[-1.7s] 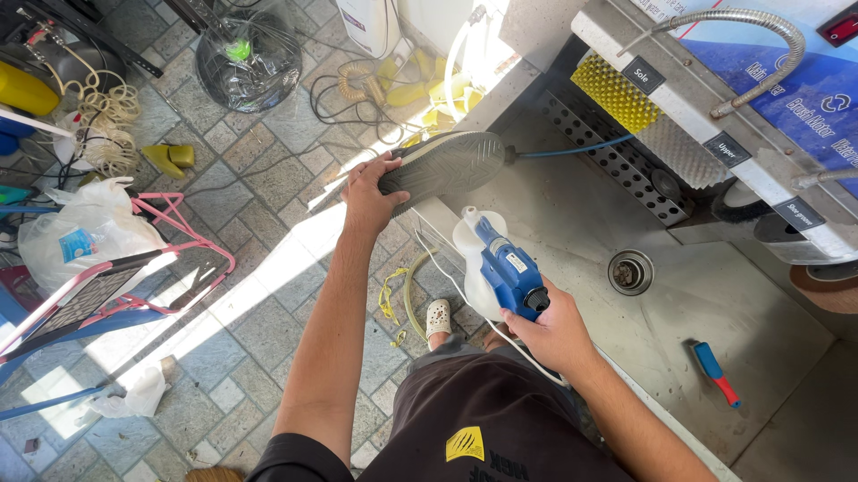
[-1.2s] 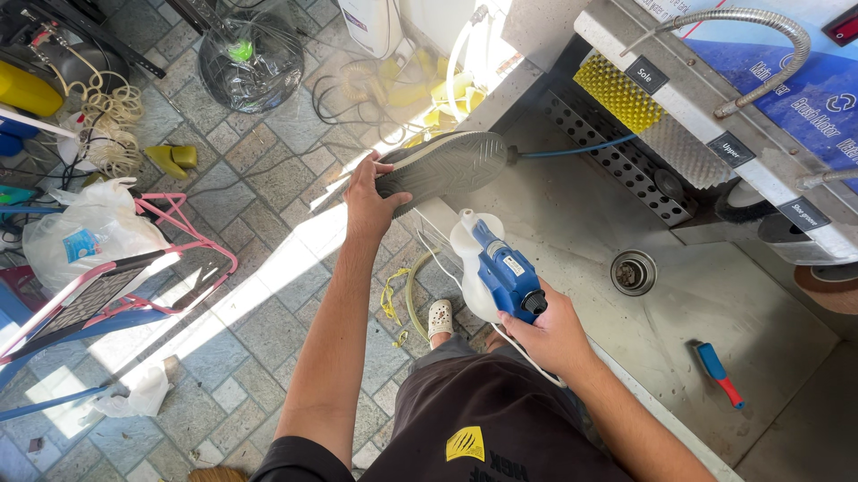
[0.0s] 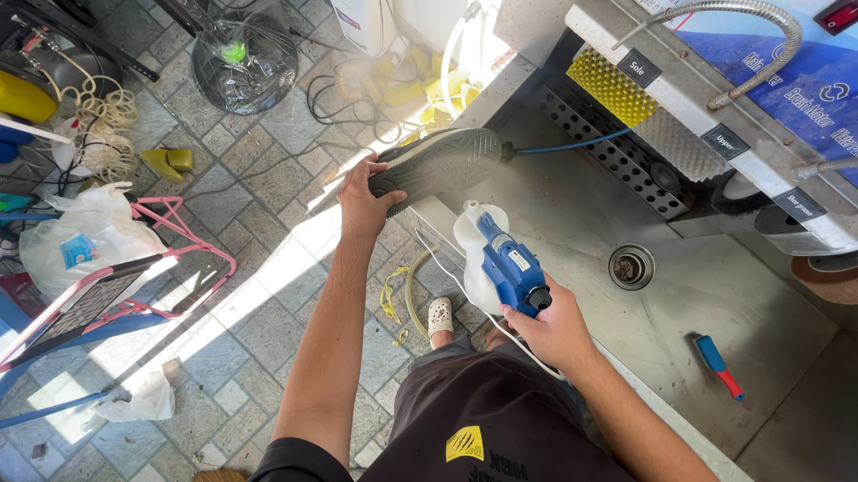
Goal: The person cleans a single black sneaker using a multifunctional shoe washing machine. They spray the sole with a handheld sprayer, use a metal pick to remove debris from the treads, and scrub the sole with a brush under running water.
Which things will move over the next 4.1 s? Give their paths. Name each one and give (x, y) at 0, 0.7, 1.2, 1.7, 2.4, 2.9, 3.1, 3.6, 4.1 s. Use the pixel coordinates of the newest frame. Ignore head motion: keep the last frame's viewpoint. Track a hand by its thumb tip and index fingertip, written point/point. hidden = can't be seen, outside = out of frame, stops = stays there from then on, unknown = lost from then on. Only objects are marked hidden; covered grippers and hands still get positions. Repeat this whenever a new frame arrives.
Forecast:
blue and white handheld sprayer: (501, 261) (512, 271) (509, 273) (500, 282) (517, 286) (515, 284) (520, 282) (527, 289) (520, 289)
left hand: (404, 198)/(383, 170) (402, 197)/(382, 168) (401, 195)/(381, 168) (398, 193)/(379, 165) (397, 190)/(378, 164) (397, 192)/(377, 166) (397, 192)/(378, 164) (392, 189)/(382, 157) (379, 192)/(381, 155)
right hand: (506, 309)/(509, 282) (517, 316)/(523, 286) (514, 316)/(522, 290) (510, 324)/(513, 299) (518, 332)/(523, 314) (517, 330)/(521, 313) (516, 324)/(520, 309) (519, 330)/(520, 322) (520, 332)/(524, 312)

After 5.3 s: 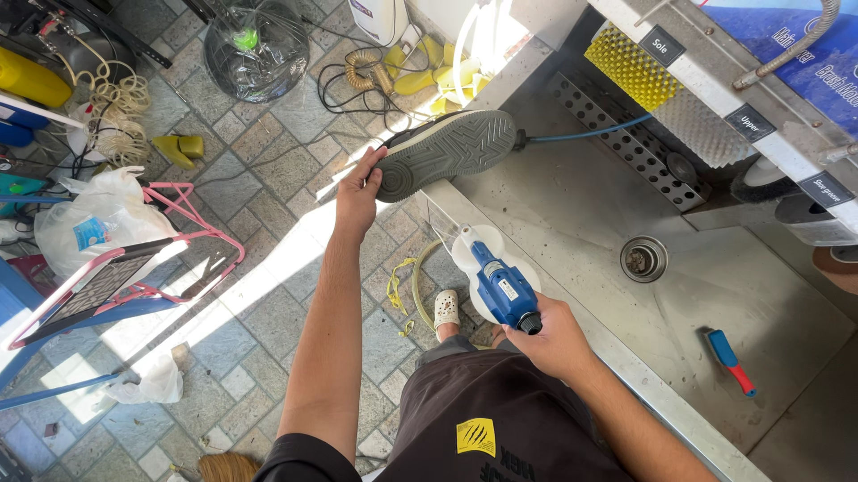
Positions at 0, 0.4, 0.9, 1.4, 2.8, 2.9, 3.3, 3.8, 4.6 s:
blue and white handheld sprayer: (497, 281) (495, 281) (490, 283) (491, 282) (494, 272) (494, 271) (493, 270) (494, 271) (500, 263)

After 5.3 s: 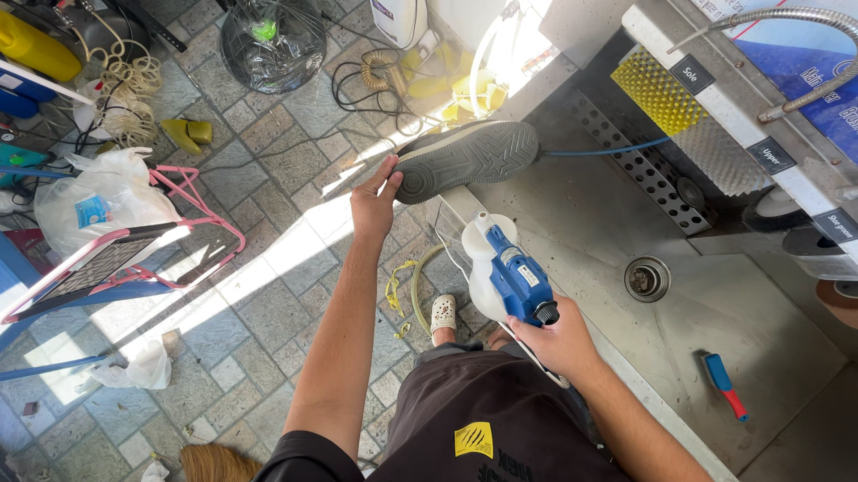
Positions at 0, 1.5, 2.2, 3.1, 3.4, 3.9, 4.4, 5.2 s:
blue and white handheld sprayer: (509, 272) (490, 278) (479, 280) (479, 278) (476, 280) (482, 277) stops
left hand: (401, 175)/(396, 158) (388, 177)/(393, 162) (353, 171)/(391, 159) (366, 174)/(388, 159) (367, 175)/(388, 159) (377, 178)/(388, 157) (393, 192)/(387, 157) (395, 193)/(387, 158)
right hand: (511, 321)/(515, 311) (495, 325)/(497, 309) (487, 328)/(488, 311) (485, 325)/(484, 309) (484, 328)/(485, 315) (485, 326)/(486, 312) (489, 325)/(490, 311) (488, 321)/(490, 304)

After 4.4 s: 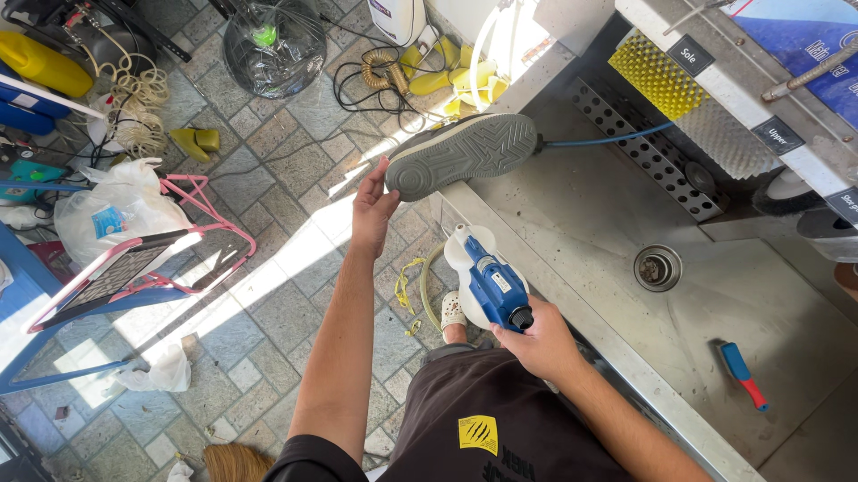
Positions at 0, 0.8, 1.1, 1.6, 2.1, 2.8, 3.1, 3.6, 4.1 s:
black sneaker with gray sole: (460, 154) (460, 156) (461, 155) (460, 152) (439, 161) (306, 161) (338, 121) (485, 94) (560, 132)
blue and white handheld sprayer: (489, 278) (488, 275) (495, 276) (550, 274) (545, 267) (359, 33) outside outside hidden
left hand: (396, 195)/(388, 161) (397, 197)/(387, 162) (397, 196)/(387, 162) (395, 196)/(386, 164) (411, 204)/(390, 150) (321, 181)/(274, 176) (332, 163)/(295, 126) (426, 117)/(441, 53) (498, 136)/(532, 78)
right hand: (495, 327)/(496, 312) (494, 323)/(496, 306) (498, 324)/(500, 306) (545, 322)/(552, 313) (539, 321)/(537, 295) (378, 85)/(383, 26) outside outside unknown

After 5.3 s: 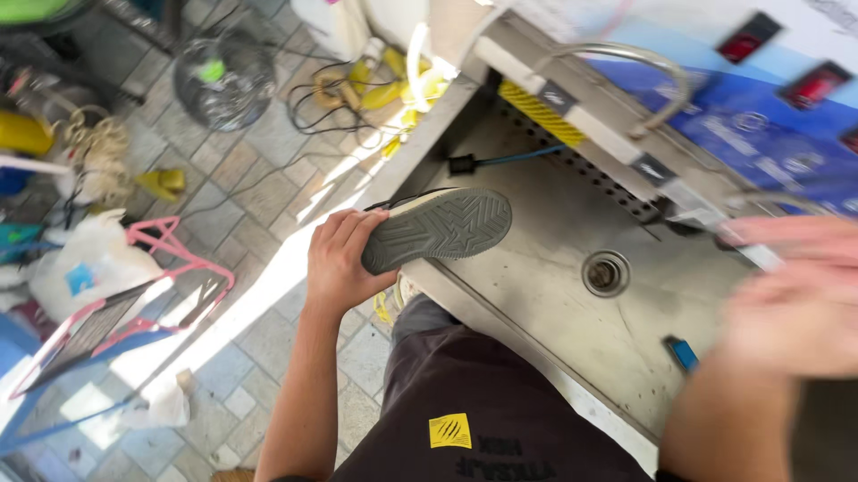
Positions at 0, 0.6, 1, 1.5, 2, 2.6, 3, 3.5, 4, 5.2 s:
black sneaker with gray sole: (436, 229) (397, 257) (397, 251) (397, 250) (400, 247) (404, 245) stops
thin metal pick: hidden (409, 251) (423, 244) (391, 224) (387, 223) (397, 242) (400, 258) (415, 236) (391, 225) (409, 224)
left hand: (393, 269)/(386, 217) (370, 295)/(358, 247) (383, 287)/(342, 238) (381, 283)/(347, 227) (384, 282)/(351, 224) (384, 278)/(352, 222) (386, 273)/(351, 221) (388, 268)/(350, 219) (387, 275)/(353, 221) (389, 276)/(356, 224)

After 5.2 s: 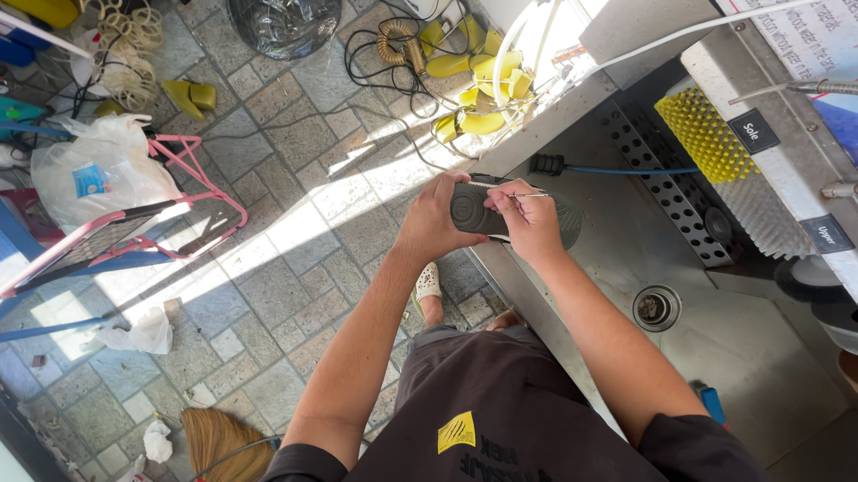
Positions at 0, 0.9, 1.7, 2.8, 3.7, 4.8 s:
thin metal pick: (520, 195) (521, 218) (493, 243) (498, 232) (497, 235) (480, 232)
left hand: (484, 243)/(466, 180) (484, 244)/(466, 181) (484, 239)/(465, 177) (474, 244)/(467, 185) (474, 243)/(466, 183) (465, 246)/(459, 183)
right hand: (496, 196)/(491, 197) (493, 212)/(490, 211) (476, 232)/(479, 233) (473, 231)/(470, 229) (471, 233)/(468, 230) (465, 232)/(461, 228)

